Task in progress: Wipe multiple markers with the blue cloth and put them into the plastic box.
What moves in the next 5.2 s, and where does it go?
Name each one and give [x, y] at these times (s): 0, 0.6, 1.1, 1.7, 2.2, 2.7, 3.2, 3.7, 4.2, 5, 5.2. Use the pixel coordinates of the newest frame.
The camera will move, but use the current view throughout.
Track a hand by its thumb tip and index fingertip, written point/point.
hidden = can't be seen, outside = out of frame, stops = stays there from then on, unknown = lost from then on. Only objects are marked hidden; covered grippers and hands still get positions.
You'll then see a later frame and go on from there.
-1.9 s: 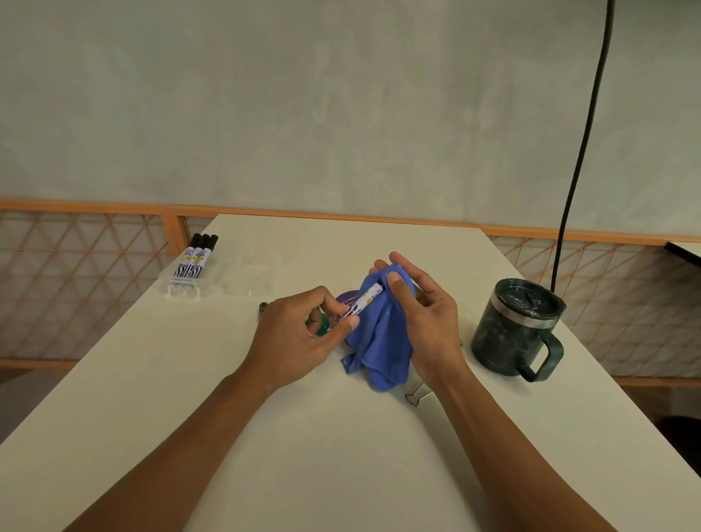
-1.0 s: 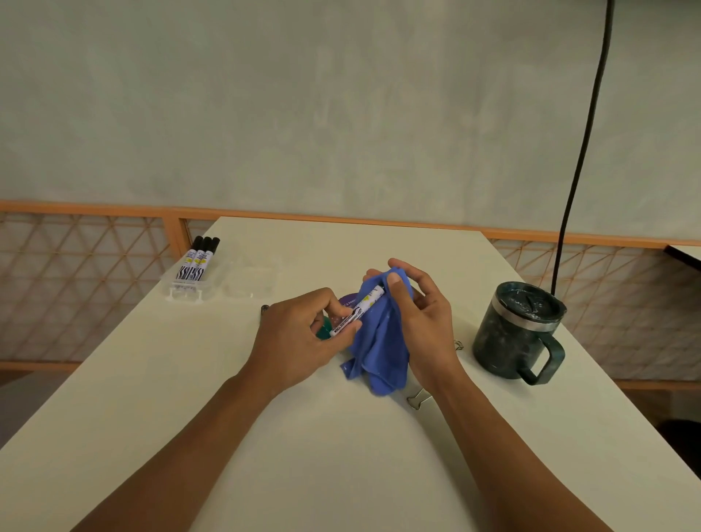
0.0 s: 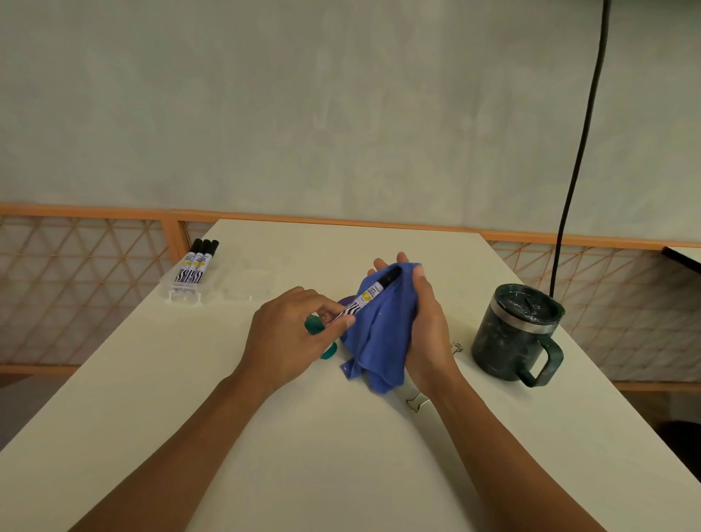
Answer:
blue cloth: [382, 332] [381, 336] [372, 336] [377, 339] [375, 334] [358, 339] [358, 338] [356, 339] [360, 345] [358, 339] [358, 336]
white marker with black cap: [371, 293] [372, 303] [364, 287] [387, 288] [394, 284] [353, 305] [346, 303] [344, 297] [342, 294] [324, 286] [321, 277]
left hand: [353, 320]/[339, 314] [357, 323]/[342, 313] [348, 309]/[337, 307] [344, 304]/[348, 276] [348, 307]/[341, 311] [306, 264]/[304, 286] [326, 289]/[326, 292] [323, 285]/[326, 286] [314, 279]/[317, 275] [279, 263]/[290, 259] [300, 260]/[314, 276]
right hand: [414, 274]/[394, 263] [412, 274]/[395, 273] [395, 277]/[372, 280] [398, 275]/[383, 261] [407, 269]/[389, 253] [350, 311]/[360, 299] [348, 312]/[352, 305] [338, 324]/[347, 303] [345, 324]/[352, 295] [359, 310]/[346, 284] [352, 299]/[355, 280]

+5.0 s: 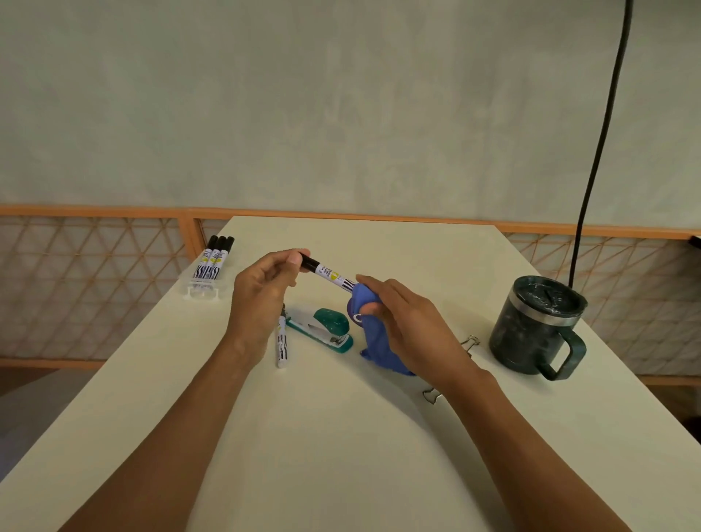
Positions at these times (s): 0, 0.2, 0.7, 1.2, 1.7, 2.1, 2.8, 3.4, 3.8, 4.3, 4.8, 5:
blue cloth: [375, 332] [375, 330] [363, 337] [394, 320] [401, 312] [401, 316] [399, 316] [397, 316] [401, 317] [404, 316] [409, 322] [411, 320]
white marker with black cap: [340, 280] [336, 271] [334, 264] [343, 269] [375, 295] [381, 297] [372, 292] [371, 292] [377, 296] [370, 289] [404, 287] [408, 288]
left hand: [295, 258]/[305, 253] [317, 255]/[330, 270] [330, 265]/[341, 276] [343, 279]/[346, 287] [366, 307]/[368, 304] [370, 307]/[375, 305] [359, 300]/[367, 303] [358, 301]/[363, 301] [364, 311]/[369, 297] [354, 299]/[354, 289] [371, 326]/[368, 306] [376, 329]/[375, 310]
right hand: [375, 304]/[362, 278] [369, 293]/[371, 273] [358, 308]/[357, 295] [403, 273]/[401, 249] [418, 266]/[409, 248] [417, 264]/[415, 256] [426, 260]/[409, 256] [427, 260]/[404, 267] [433, 259]/[415, 267] [440, 258]/[419, 266] [435, 258]/[422, 266] [437, 259]/[426, 264]

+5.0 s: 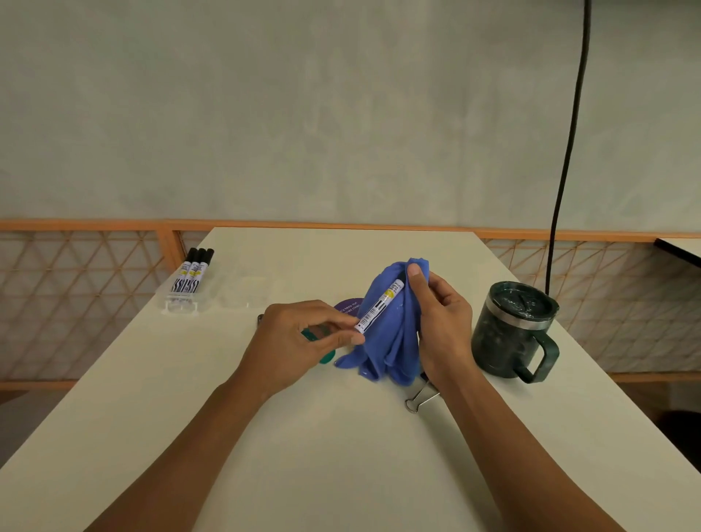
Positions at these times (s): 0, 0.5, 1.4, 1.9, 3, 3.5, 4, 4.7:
blue cloth: [391, 329] [367, 335] [347, 340] [351, 339] [345, 342] [347, 343] [360, 332] [381, 295]
white marker with black cap: [388, 297] [376, 284] [269, 261] [188, 238] [210, 273] stops
white marker with black cap: [254, 342] [254, 342] [254, 342] [254, 342] [254, 342] [254, 342] [254, 342] [318, 278]
left hand: [357, 339]/[355, 320] [346, 320]/[331, 325] [255, 250]/[260, 257] [184, 222]/[184, 230] [218, 268]/[204, 260] [211, 263]/[201, 260] [268, 318]/[249, 336] [313, 297]/[305, 301]
right hand: [415, 268]/[405, 273] [380, 283]/[382, 279] [350, 319]/[345, 307] [355, 315]/[352, 299] [346, 321]/[342, 303] [349, 320]/[345, 300] [380, 288]/[375, 280] [433, 275]/[411, 266]

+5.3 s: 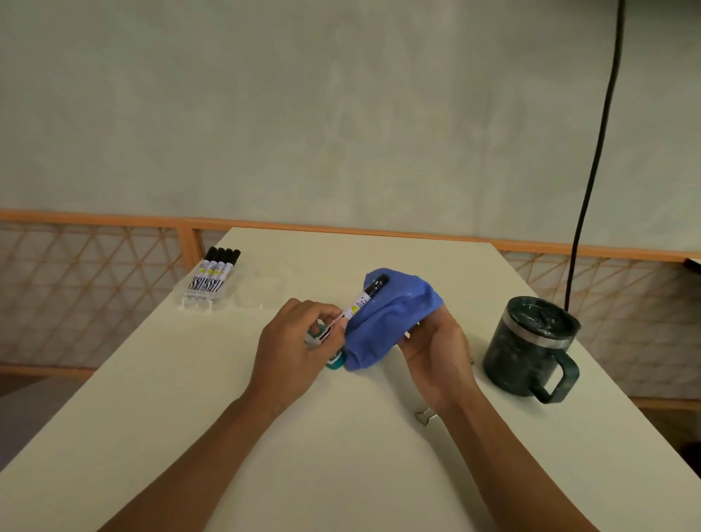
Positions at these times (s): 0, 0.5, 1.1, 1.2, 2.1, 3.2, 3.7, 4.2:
blue cloth: [390, 315] [374, 333] [387, 333] [385, 333] [376, 339] [376, 328] [386, 340] [376, 340]
white marker with black cap: [350, 312] [360, 314] [360, 312] [356, 312] [361, 312] [361, 311] [368, 319] [364, 320]
left hand: [339, 326]/[338, 319] [341, 319]/[346, 315] [340, 318]/[346, 313] [337, 317]/[342, 311] [340, 322]/[342, 310] [345, 325]/[344, 308] [353, 333]/[351, 318] [348, 333]/[347, 320]
right hand: [416, 305]/[397, 296] [392, 303]/[399, 287] [429, 288]/[409, 310] [423, 289]/[405, 302] [398, 298]/[397, 292] [410, 298]/[387, 300] [412, 293]/[402, 295] [396, 297]/[395, 289]

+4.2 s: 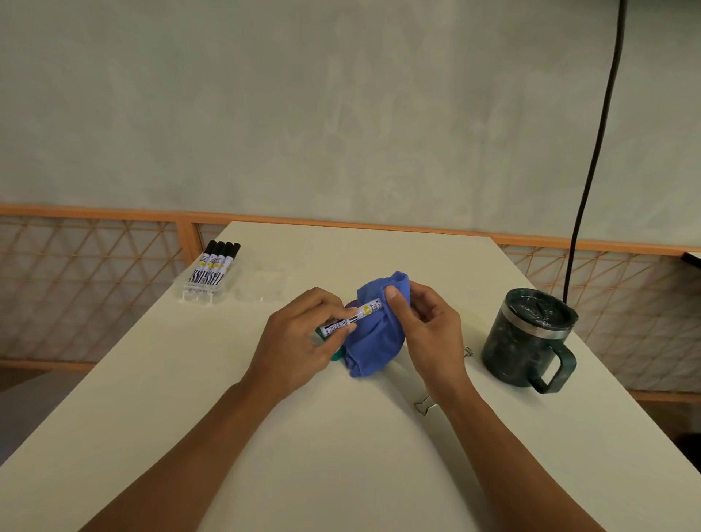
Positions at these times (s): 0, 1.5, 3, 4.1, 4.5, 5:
blue cloth: [376, 331] [380, 329] [392, 331] [391, 325] [389, 308] [370, 298]
white marker with black cap: [364, 312] [367, 304] [378, 306] [378, 304] [366, 280] [380, 299]
left hand: [348, 325]/[347, 312] [341, 315]/[340, 303] [355, 327]/[351, 308] [346, 319]/[341, 305] [341, 304]/[339, 302] [366, 320]/[364, 317]
right hand: [396, 289]/[395, 281] [398, 288]/[401, 281] [423, 280]/[419, 284] [422, 276]/[429, 273] [435, 281]/[413, 277] [400, 287]/[397, 277]

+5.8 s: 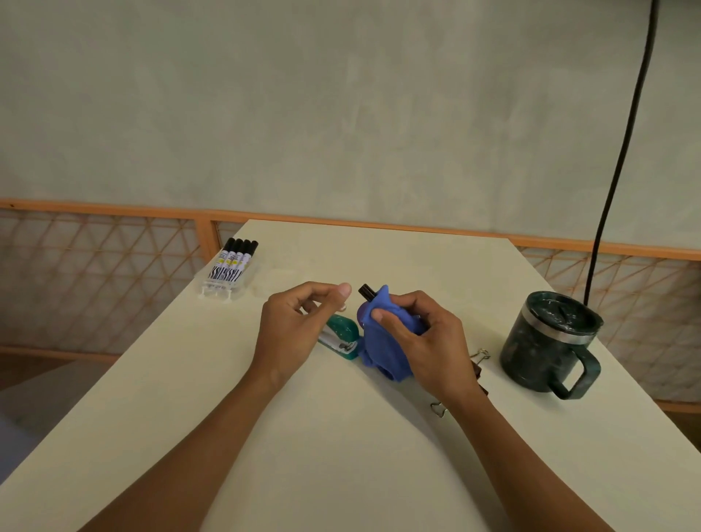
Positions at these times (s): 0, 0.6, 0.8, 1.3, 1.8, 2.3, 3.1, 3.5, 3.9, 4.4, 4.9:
blue cloth: [384, 340] [378, 342] [381, 342] [378, 351] [379, 349] [386, 339] [384, 337] [378, 339] [374, 344] [365, 346] [398, 317]
white marker with black cap: [377, 302] [366, 312] [364, 306] [369, 309] [354, 297] [372, 266] [384, 263] [364, 269] [346, 278] [335, 281] [363, 309]
left hand: [344, 286]/[344, 294] [349, 292]/[350, 297] [338, 285]/[341, 285] [349, 289]/[351, 285] [310, 269]/[314, 266] [324, 273]/[327, 257] [339, 297]/[341, 288] [340, 280]/[336, 286] [341, 279]/[345, 284] [325, 279]/[338, 283] [353, 305]/[363, 314]
right hand: [382, 311]/[384, 306] [371, 321]/[374, 313] [377, 313]/[378, 310] [377, 314]/[372, 326] [383, 312]/[372, 323] [405, 295]/[390, 293] [410, 293]/[399, 285] [397, 300]/[393, 296] [382, 312]/[385, 306] [371, 324]/[364, 316] [432, 282]/[409, 297]

